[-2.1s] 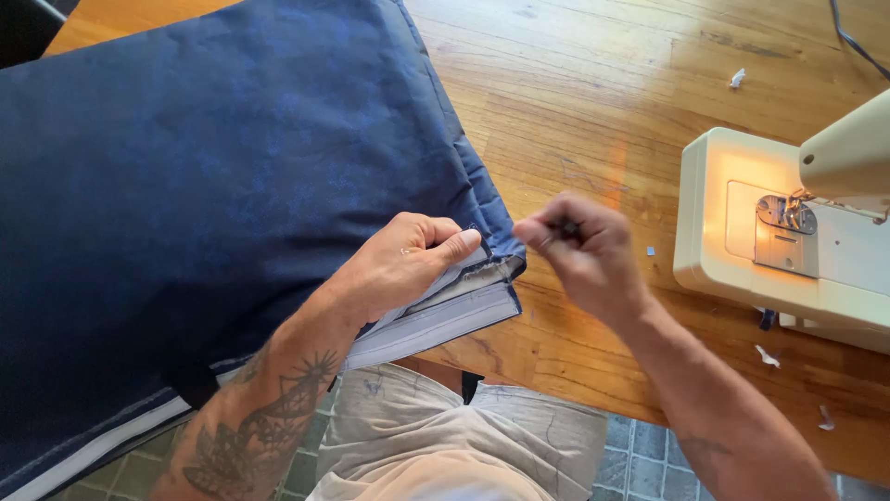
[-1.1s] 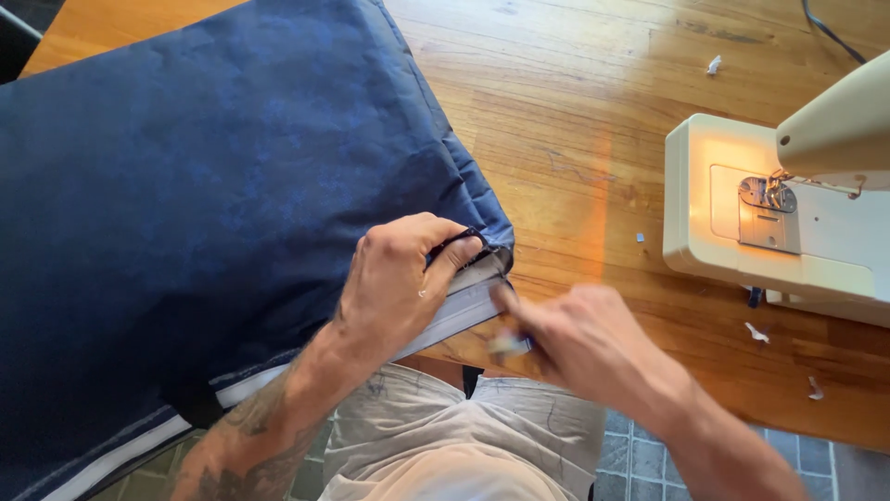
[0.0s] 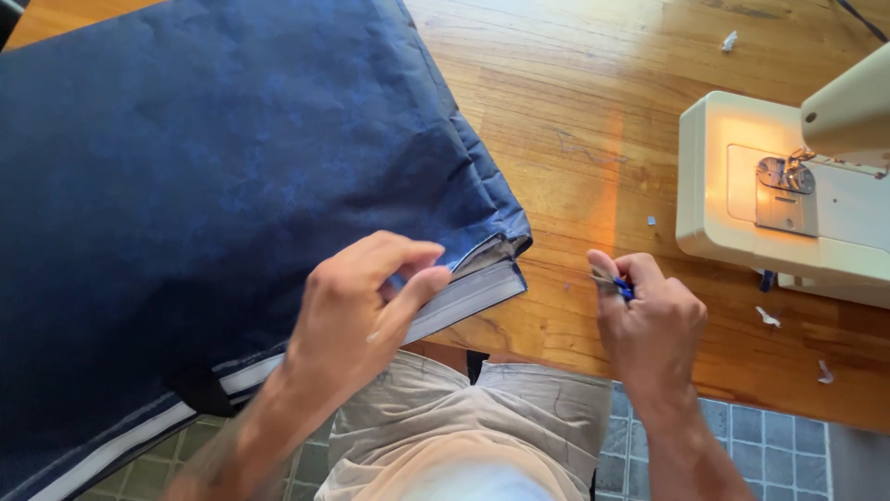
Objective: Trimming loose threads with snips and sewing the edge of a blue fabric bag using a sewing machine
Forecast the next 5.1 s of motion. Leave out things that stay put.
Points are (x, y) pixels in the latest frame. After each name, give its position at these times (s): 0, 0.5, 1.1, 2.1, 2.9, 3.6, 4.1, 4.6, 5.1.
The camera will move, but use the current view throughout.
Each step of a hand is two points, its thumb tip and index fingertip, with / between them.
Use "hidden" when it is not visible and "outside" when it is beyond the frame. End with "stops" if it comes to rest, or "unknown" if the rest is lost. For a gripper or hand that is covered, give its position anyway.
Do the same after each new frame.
blue fabric bag with black handles: (220, 198) (218, 209) (246, 201) (245, 199) (347, 165) (363, 219) (361, 218) (357, 225) (360, 204)
blue-handled thread snips: (617, 285) (551, 297) (583, 248) (575, 282) (550, 375) (512, 436) (510, 421) (501, 438) (439, 330)
left hand: (445, 273)/(441, 258) (247, 324)/(236, 253) (271, 328)/(259, 246) (272, 318)/(261, 243) (495, 132)/(474, 54) (424, 393)/(417, 412) (383, 415)/(402, 402) (415, 442)/(386, 396) (408, 377)/(392, 372)
right hand: (591, 263)/(612, 279) (568, 299)/(529, 245) (570, 247)/(566, 222) (585, 289)/(560, 262) (528, 352)/(511, 324) (472, 419)/(474, 433) (468, 394)/(468, 378) (479, 404)/(477, 359) (399, 324)/(409, 323)

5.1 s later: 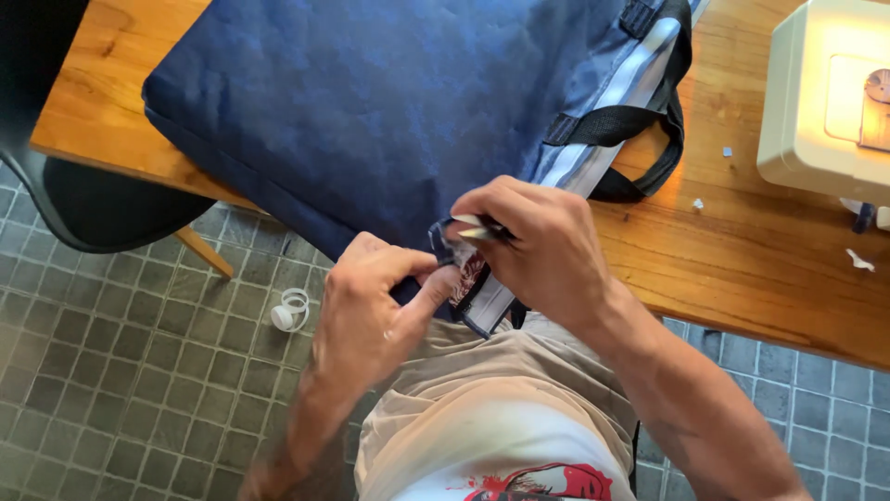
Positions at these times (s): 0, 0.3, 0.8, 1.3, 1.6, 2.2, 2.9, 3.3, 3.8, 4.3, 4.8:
blue fabric bag with black handles: (420, 84) (416, 80) (412, 78) (408, 76) (413, 77) (413, 73) (409, 76) (415, 79) (416, 75) (421, 73) (433, 69)
blue-handled thread snips: (489, 230) (467, 220) (496, 291) (585, 318) (522, 352) (467, 264) (472, 273) (506, 259) (476, 212) (456, 189) (503, 304)
left hand: (457, 275)/(441, 276) (429, 251)/(428, 267) (434, 260)/(436, 268) (436, 259)/(430, 275) (459, 272)/(462, 252) (424, 246)/(426, 242) (424, 256)/(423, 245) (393, 237)/(404, 237) (445, 276)/(440, 256) (435, 273)/(438, 253) (445, 281)/(418, 219)
right hand: (451, 221)/(460, 221) (439, 218)/(442, 175) (498, 266)/(456, 250) (521, 296)/(524, 293) (453, 329)/(457, 332) (469, 283)/(472, 260) (475, 292)/(480, 269) (512, 279)/(501, 254) (453, 217)/(466, 214) (441, 205)/(455, 188) (482, 299)/(463, 283)

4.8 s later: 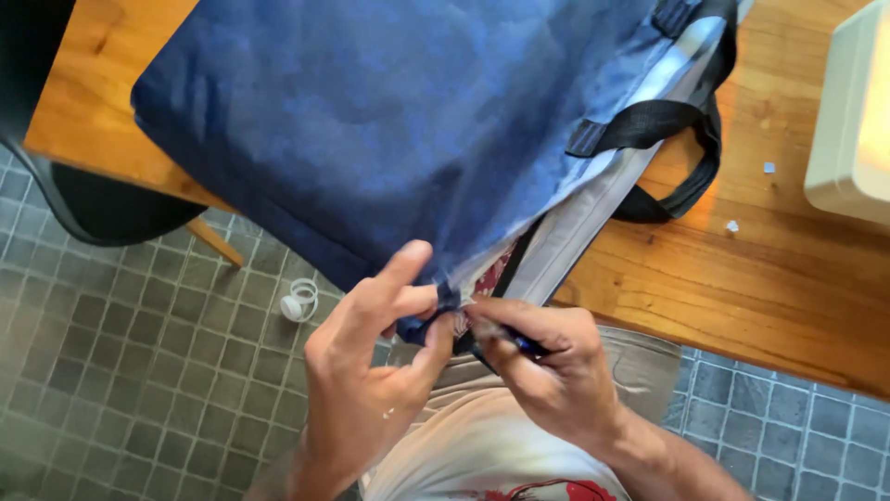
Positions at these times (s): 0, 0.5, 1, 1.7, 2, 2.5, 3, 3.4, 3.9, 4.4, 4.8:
blue fabric bag with black handles: (438, 84) (454, 86) (450, 87) (446, 87) (448, 86) (444, 51) (442, 63) (409, 102) (411, 56) (411, 53) (405, 46)
blue-handled thread snips: (512, 338) (497, 298) (482, 308) (493, 297) (477, 338) (494, 210) (446, 437) (435, 363) (375, 311) (450, 302) (474, 283)
left hand: (448, 317)/(419, 254) (418, 273)/(418, 269) (405, 277)/(407, 278) (427, 320)/(417, 281) (417, 307)/(403, 281) (258, 247)/(222, 234) (307, 314)/(188, 331) (373, 331)/(279, 269) (310, 267)/(292, 321) (331, 279)/(344, 298) (356, 270)/(353, 264)
right hand: (488, 332)/(468, 313) (444, 303)/(441, 293) (423, 314)/(432, 310) (442, 303)/(447, 331) (469, 344)/(423, 307) (493, 173)/(448, 165) (382, 405)/(370, 282) (446, 312)/(377, 327) (259, 281)/(305, 231) (363, 309)/(371, 306) (390, 296)/(403, 307)

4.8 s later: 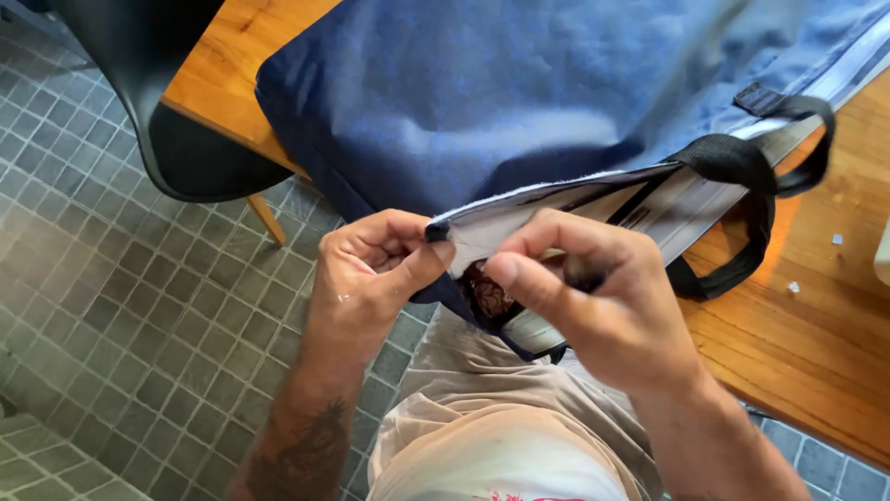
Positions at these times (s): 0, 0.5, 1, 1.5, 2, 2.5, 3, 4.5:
blue fabric bag with black handles: (542, 67) (534, 58) (532, 50) (517, 56) (529, 58) (535, 59) (546, 63) (548, 68)
blue-handled thread snips: (573, 273) (561, 323) (534, 320) (517, 296) (516, 301) (538, 293) (546, 278) (548, 304)
left hand: (452, 248)/(448, 243) (451, 246)/(457, 223) (448, 250)/(456, 218) (444, 269)/(444, 238) (438, 254)/(436, 244) (455, 290)/(465, 285) (467, 280)/(463, 265) (471, 281)/(459, 267)
right hand: (497, 269)/(500, 284) (483, 284)/(494, 288) (467, 287)/(474, 259) (473, 261)/(480, 259) (478, 265)/(479, 268) (477, 303)/(480, 283) (487, 277)/(485, 271) (485, 285)/(498, 266)

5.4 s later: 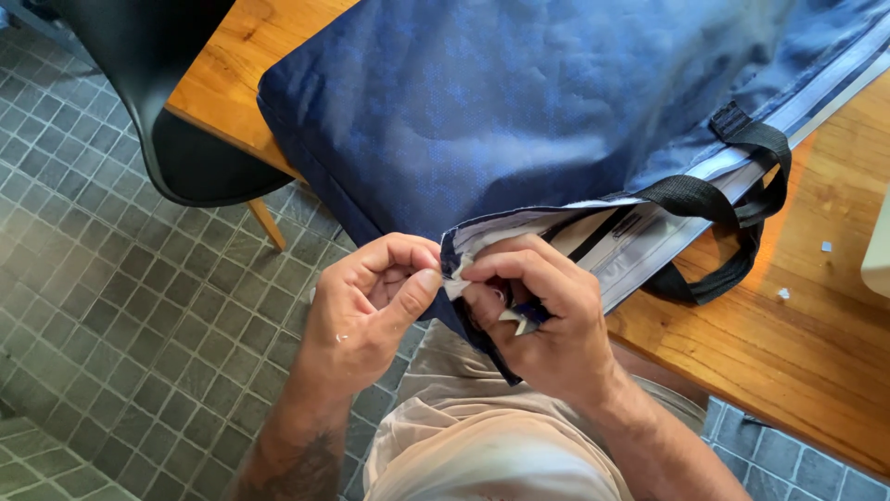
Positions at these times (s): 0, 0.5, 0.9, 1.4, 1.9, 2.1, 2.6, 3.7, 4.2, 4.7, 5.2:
blue fabric bag with black handles: (547, 72) (548, 72) (561, 75) (558, 75) (547, 77) (541, 73) (523, 68) (485, 74) (499, 72) (520, 71) (522, 67)
blue-handled thread snips: (528, 316) (555, 307) (551, 293) (533, 286) (534, 308) (519, 299) (507, 234) (473, 267) (474, 279) (483, 282) (474, 287)
left hand: (435, 278)/(437, 272) (471, 279)/(457, 243) (471, 267)/(457, 237) (456, 259)/(448, 226) (444, 246)/(400, 257) (438, 247)/(451, 266) (440, 260)/(438, 260) (453, 291)/(456, 283) (458, 290)/(455, 287) (448, 298)/(451, 299) (444, 300)/(452, 299)
right hand: (470, 283)/(469, 280) (490, 299)/(500, 256) (475, 283)/(478, 276) (474, 270)/(478, 267) (509, 277)/(472, 265) (534, 277)/(462, 248) (502, 275)/(486, 211) (502, 241)/(523, 244) (497, 252)/(529, 251) (503, 252)/(526, 253) (498, 260)/(527, 266)

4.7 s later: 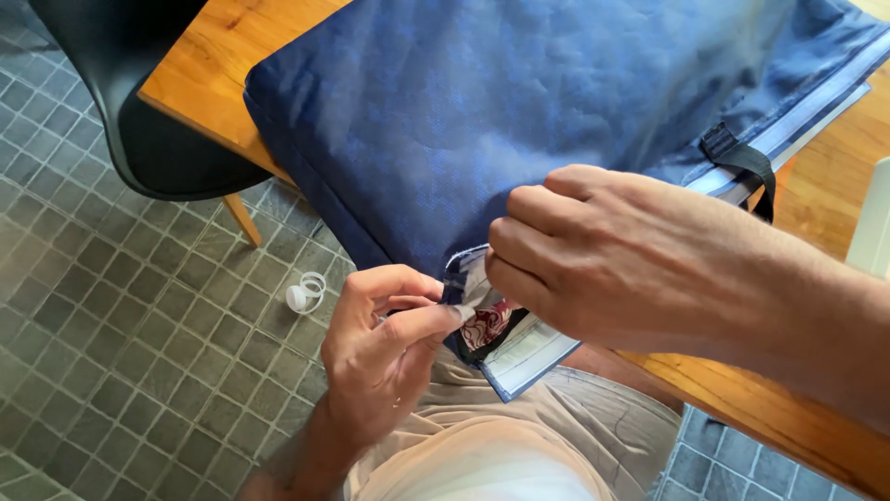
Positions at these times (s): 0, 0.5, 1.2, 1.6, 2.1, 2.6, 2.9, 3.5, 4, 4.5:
blue fabric bag with black handles: (535, 86) (538, 82) (554, 90) (556, 92) (546, 94) (557, 95) (561, 99) (560, 98) (548, 96) (542, 93)
blue-handled thread snips: (489, 299) (479, 303) (511, 308) (506, 308) (505, 319) (495, 297) (492, 290) (490, 289) (496, 294) (486, 284)
left hand: (452, 314)/(457, 316) (449, 316)/(457, 316) (442, 317)/(453, 319) (441, 319)/(454, 323) (453, 321)/(474, 339) (438, 301)/(440, 307) (439, 290)/(436, 286) (431, 287)/(430, 285) (435, 303)/(432, 302) (431, 298)/(427, 297)
right hand: (510, 269)/(533, 270) (504, 276)/(533, 283) (508, 324)/(523, 290) (507, 320)/(519, 294) (512, 333)/(520, 308) (502, 310)/(512, 294) (496, 305)/(507, 292) (496, 301)/(504, 293) (501, 300)/(509, 294) (491, 289)/(502, 280)

